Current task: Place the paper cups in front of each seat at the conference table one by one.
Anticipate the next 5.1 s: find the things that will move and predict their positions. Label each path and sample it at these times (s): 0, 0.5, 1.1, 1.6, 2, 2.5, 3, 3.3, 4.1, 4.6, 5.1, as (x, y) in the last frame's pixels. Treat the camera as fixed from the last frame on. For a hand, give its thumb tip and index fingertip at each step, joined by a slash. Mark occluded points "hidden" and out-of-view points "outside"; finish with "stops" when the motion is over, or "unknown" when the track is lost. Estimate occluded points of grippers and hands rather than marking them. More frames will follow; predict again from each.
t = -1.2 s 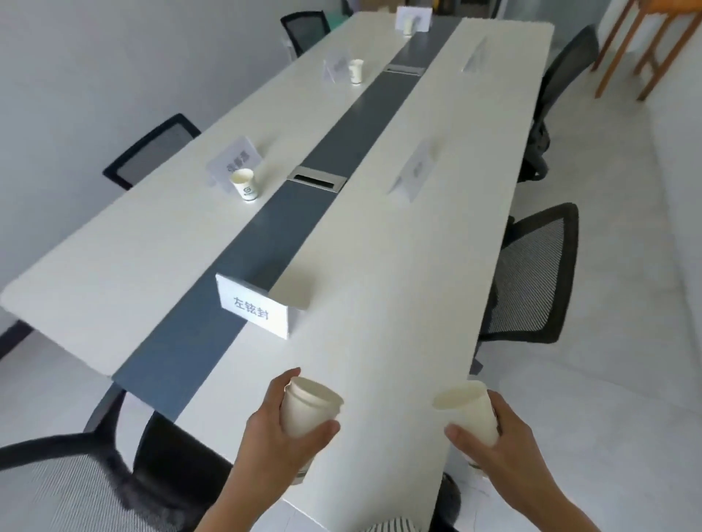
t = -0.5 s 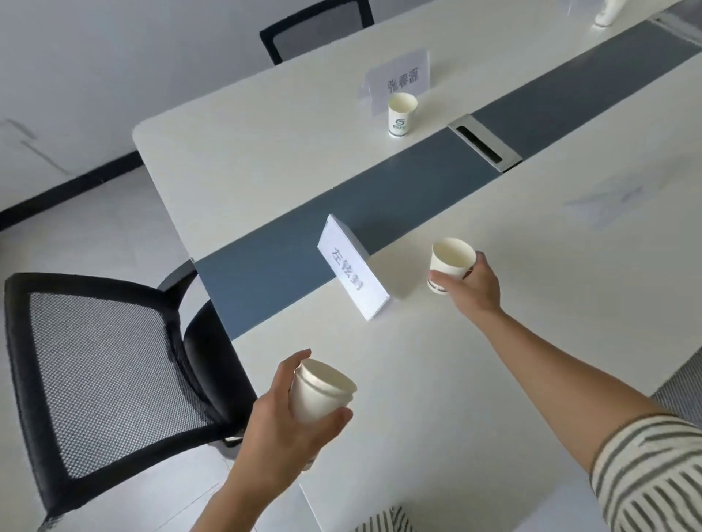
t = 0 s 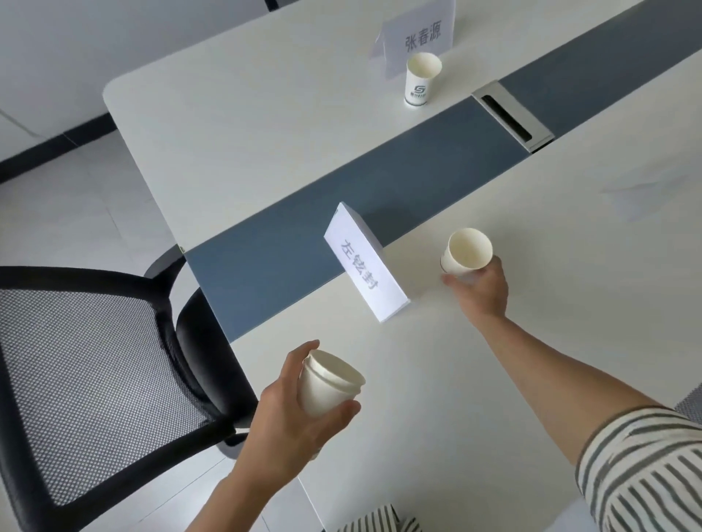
white paper cup with green logo: (332, 375) (446, 434) outside outside outside outside outside outside outside (662, 83) (644, 100)
white paper cup with green logo: (324, 393) (434, 454) outside outside outside outside outside outside outside outside outside
left hand: (358, 406)/(325, 345) (470, 491)/(443, 403) outside outside outside outside outside outside outside outside outside
right hand: (443, 276)/(475, 257) (527, 405)/(528, 394) outside outside outside outside outside outside outside (678, 96)/(659, 75) (687, 103)/(666, 80)

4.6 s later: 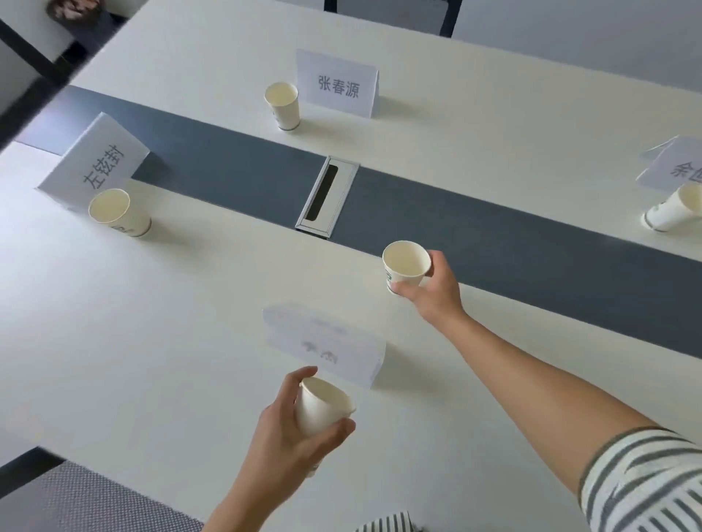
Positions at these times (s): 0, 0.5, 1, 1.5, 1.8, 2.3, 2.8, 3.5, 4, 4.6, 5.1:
white paper cup with green logo: (321, 410) (316, 376) (444, 513) outside hidden hidden hidden hidden outside outside outside
left hand: (353, 430)/(326, 373) (345, 379)/(314, 331) outside/(444, 455) outside unknown
right hand: (391, 284)/(414, 259) (412, 307)/(434, 277) outside/(489, 524) outside unknown

